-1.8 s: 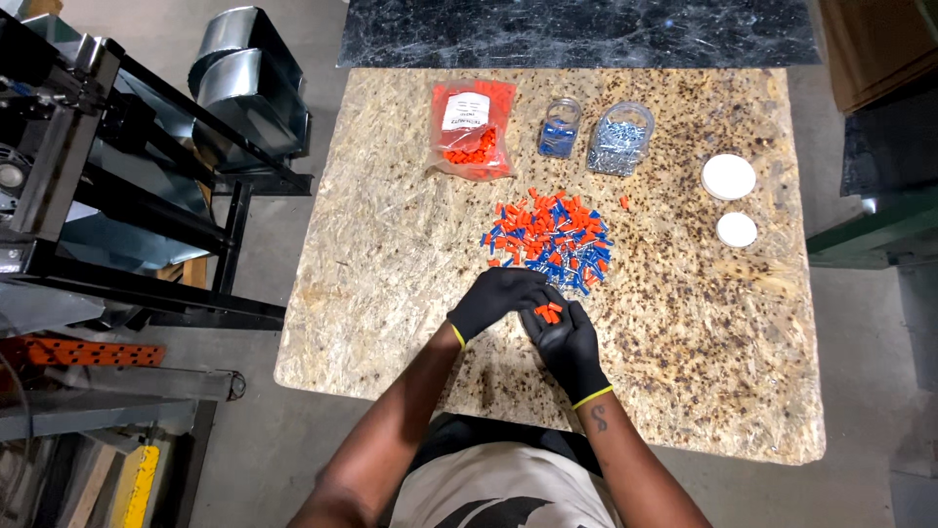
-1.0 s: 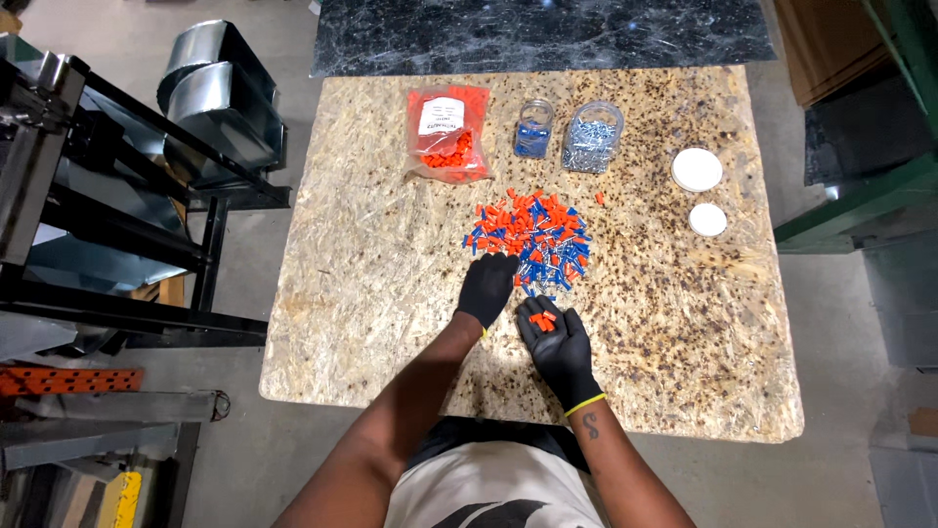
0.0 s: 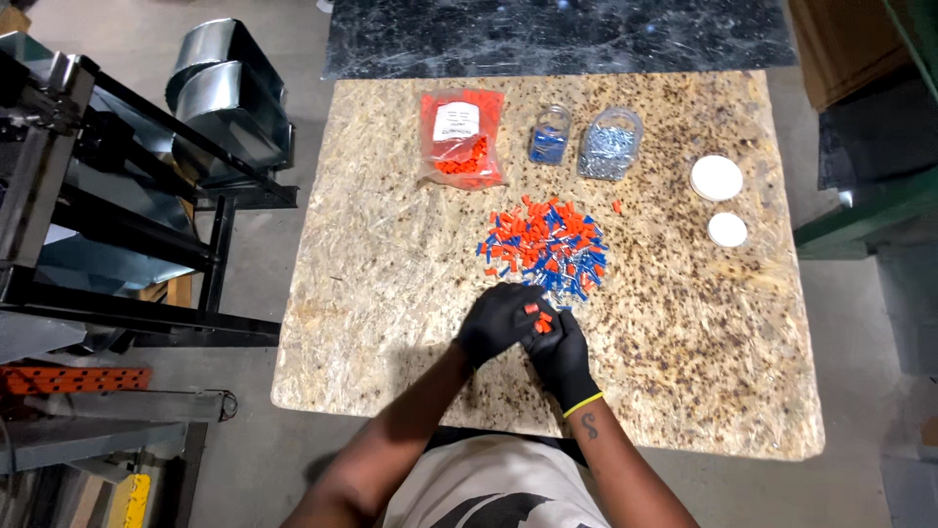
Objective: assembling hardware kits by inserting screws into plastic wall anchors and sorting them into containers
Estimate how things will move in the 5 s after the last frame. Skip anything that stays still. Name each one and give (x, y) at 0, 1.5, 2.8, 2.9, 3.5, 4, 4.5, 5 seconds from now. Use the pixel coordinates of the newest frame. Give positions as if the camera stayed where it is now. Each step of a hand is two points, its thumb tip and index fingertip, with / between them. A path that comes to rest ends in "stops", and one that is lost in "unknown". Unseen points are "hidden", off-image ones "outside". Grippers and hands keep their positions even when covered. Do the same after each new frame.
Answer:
handful of orange wall anchors: hidden hidden (534, 325) (531, 331) (545, 339) (560, 347) (565, 345) (552, 320)
plastic bag of orange anchors: (460, 138) (458, 113) (457, 139) stops
left hand: (533, 310)/(541, 290) (457, 151)/(465, 123) (508, 285)/(511, 272) (510, 272)/(506, 256) (516, 274)/(520, 252) (515, 262)/(523, 247) (513, 261)/(516, 234) (546, 293)/(542, 272)
right hand: (561, 305)/(535, 295) (531, 134)/(494, 145) (547, 306)/(525, 297) (548, 311)/(527, 301) (562, 317)/(536, 311) (575, 322)/(549, 318) (579, 321)/(553, 317) (563, 302)/(540, 297)

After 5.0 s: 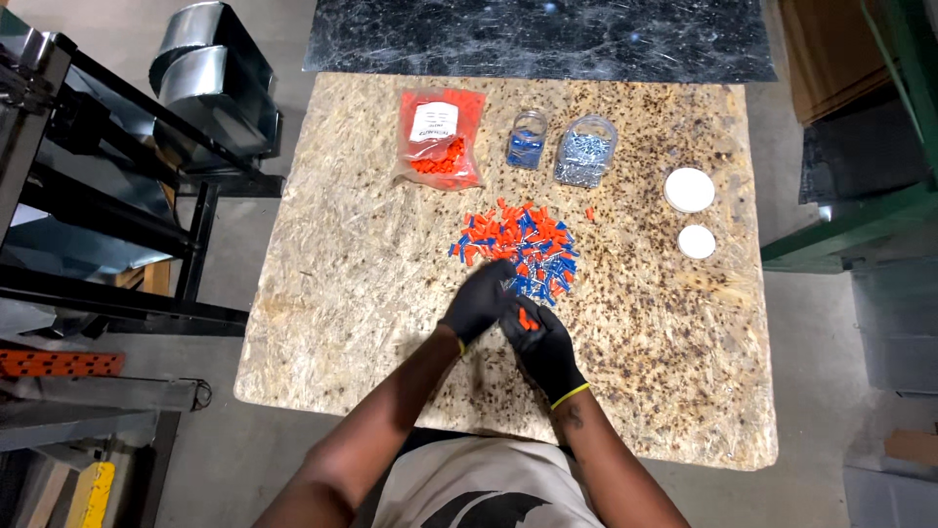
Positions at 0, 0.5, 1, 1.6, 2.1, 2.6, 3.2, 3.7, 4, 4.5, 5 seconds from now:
handful of orange wall anchors: (526, 320) (526, 321) (521, 309) (514, 281) (510, 280) (471, 168) hidden hidden hidden hidden hidden
plastic bag of orange anchors: (440, 136) (440, 136) (440, 136) (440, 136) (440, 136) (451, 119) (434, 135) stops
left hand: (519, 294)/(517, 273) (504, 255)/(510, 239) (493, 238)/(499, 232) (508, 279)/(515, 257) (443, 203)/(448, 184) (444, 145)/(452, 121) (460, 207)/(463, 199) (463, 266)/(457, 241) (445, 260)/(448, 249) (492, 309)/(489, 300) (467, 245)/(461, 232)
right hand: (538, 303)/(516, 296) (539, 309)/(520, 301) (536, 297)/(516, 289) (529, 271)/(510, 263) (523, 267)/(503, 257) (465, 160)/(470, 160) (527, 240)/(514, 236) (498, 333)/(475, 330) (501, 328)/(478, 326) (510, 319)/(491, 313) (511, 320)/(489, 312)

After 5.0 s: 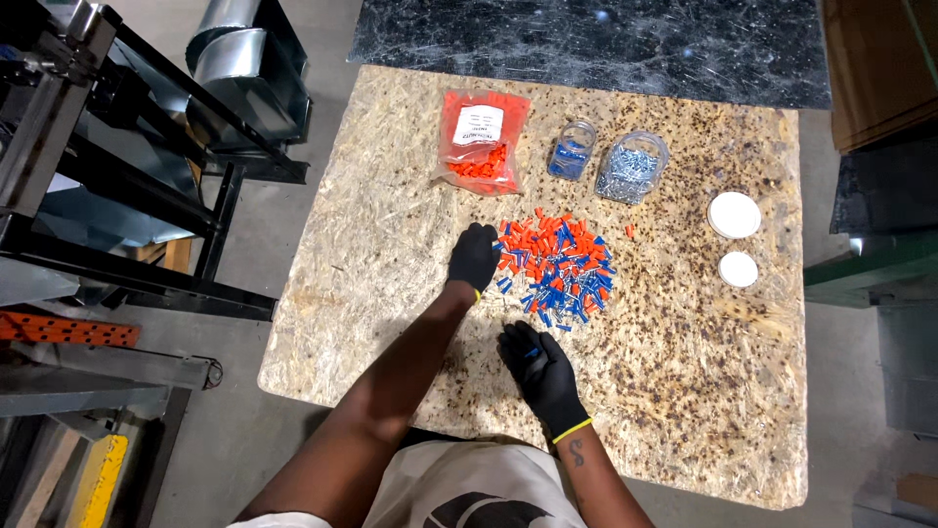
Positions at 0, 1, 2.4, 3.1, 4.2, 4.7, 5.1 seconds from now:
handful of blue wall anchors: (532, 353) (553, 344) (548, 314) (605, 159) hidden hidden hidden
left hand: (499, 250)/(494, 237) (521, 259)/(525, 240) (545, 301)/(551, 283) (522, 264)/(524, 255) (499, 261)/(501, 252) (506, 253)/(499, 256) (499, 271)/(498, 263)
right hand: (541, 332)/(518, 322) (570, 331)/(550, 315) (565, 299)/(543, 283) (638, 141)/(604, 131) (631, 145)/(605, 148) (554, 298)/(536, 293) (560, 294)/(539, 282)

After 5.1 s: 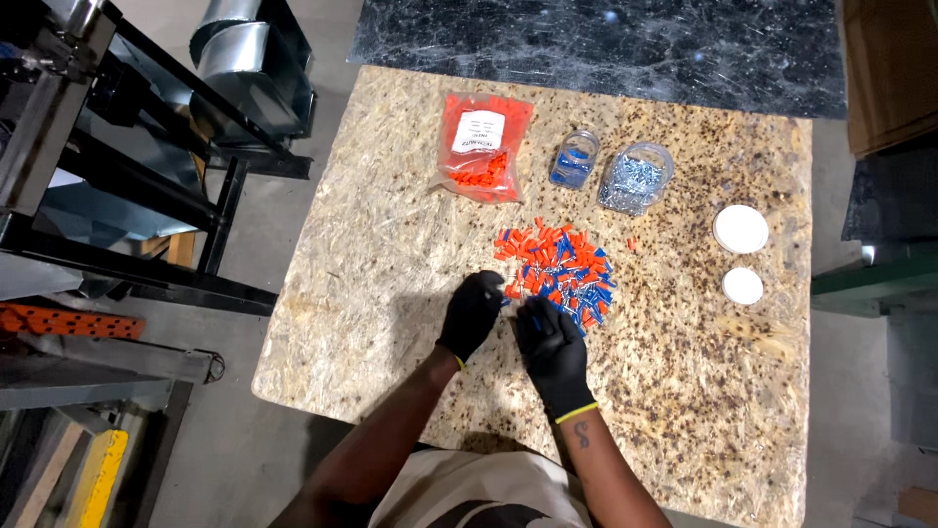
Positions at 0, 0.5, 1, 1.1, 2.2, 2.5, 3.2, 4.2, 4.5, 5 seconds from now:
handful of blue wall anchors: (538, 323) (542, 355) (540, 366) (540, 368) (543, 365) (557, 360) (572, 378) (609, 249) (621, 145) (592, 130)
left hand: (501, 288)/(500, 280) (502, 301)/(501, 291) (492, 305)/(496, 301) (493, 310)/(496, 306) (517, 314)/(515, 298) (554, 328)/(549, 319) (549, 309)/(551, 302) (531, 337)/(536, 329) (533, 346)/(541, 339) (532, 341)/(539, 343)
right hand: (562, 313)/(541, 300) (571, 339)/(544, 327) (566, 349)/(538, 340) (567, 350)/(540, 342) (571, 350)/(545, 337) (575, 349)/(553, 333) (588, 361)/(564, 348) (633, 233)/(610, 222) (652, 126)/(616, 119) (637, 86)/(588, 104)

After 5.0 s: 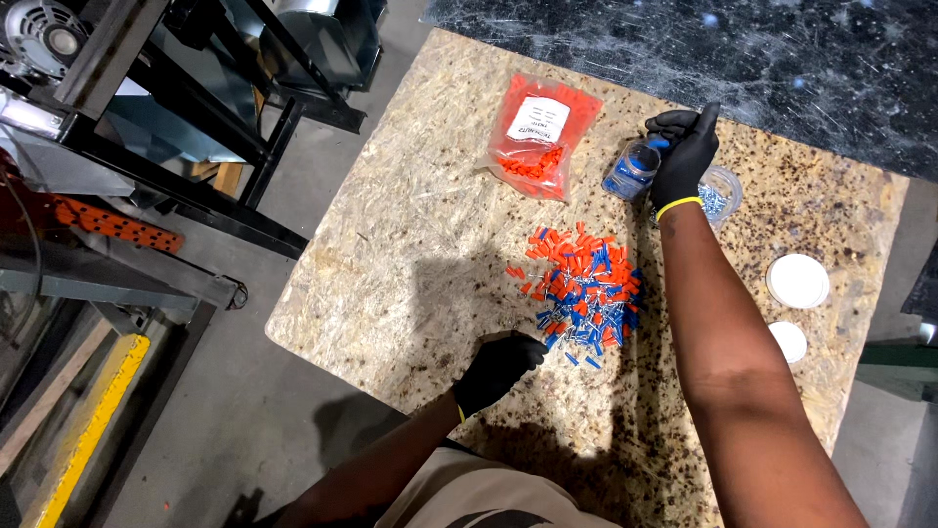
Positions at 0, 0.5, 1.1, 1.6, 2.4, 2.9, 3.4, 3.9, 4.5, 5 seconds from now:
left hand: (542, 350)/(548, 353) (542, 356)/(547, 337) (551, 331)/(549, 324) (555, 355)/(555, 339) (575, 315)/(577, 308) (565, 322)/(570, 301) (579, 374)/(589, 375) (568, 318)/(568, 315) (565, 316)/(564, 314) (559, 334)/(559, 314)
right hand: (720, 104)/(660, 113) (670, 155)/(649, 168) (598, 382)/(582, 369) (579, 374)/(562, 363) (590, 375)/(573, 361) stops

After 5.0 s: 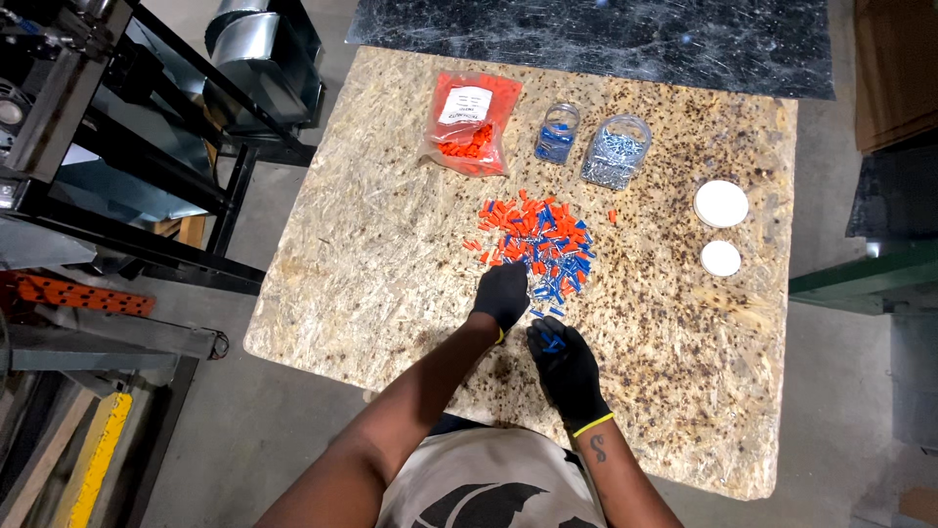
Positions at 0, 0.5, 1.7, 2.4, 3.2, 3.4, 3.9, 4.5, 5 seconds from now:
handful of blue wall anchors: (553, 342) (549, 332) (551, 332) (563, 324) (566, 313) (563, 296) (559, 276) stops
left hand: (524, 294)/(521, 276) (552, 291)/(549, 285) (536, 259)/(530, 253) (543, 222)/(553, 203) (546, 224)/(550, 213) (560, 237)/(566, 232) (551, 246)/(566, 245) (551, 254)/(578, 246) (561, 277)/(549, 271)
right hand: (566, 328)/(547, 315) (563, 314)/(546, 302) (567, 317)/(547, 304) (581, 312)/(565, 297) (586, 300)/(565, 285) (583, 284)/(563, 269) (576, 256)/(555, 259) (572, 272)/(556, 263) (573, 263)/(555, 251)

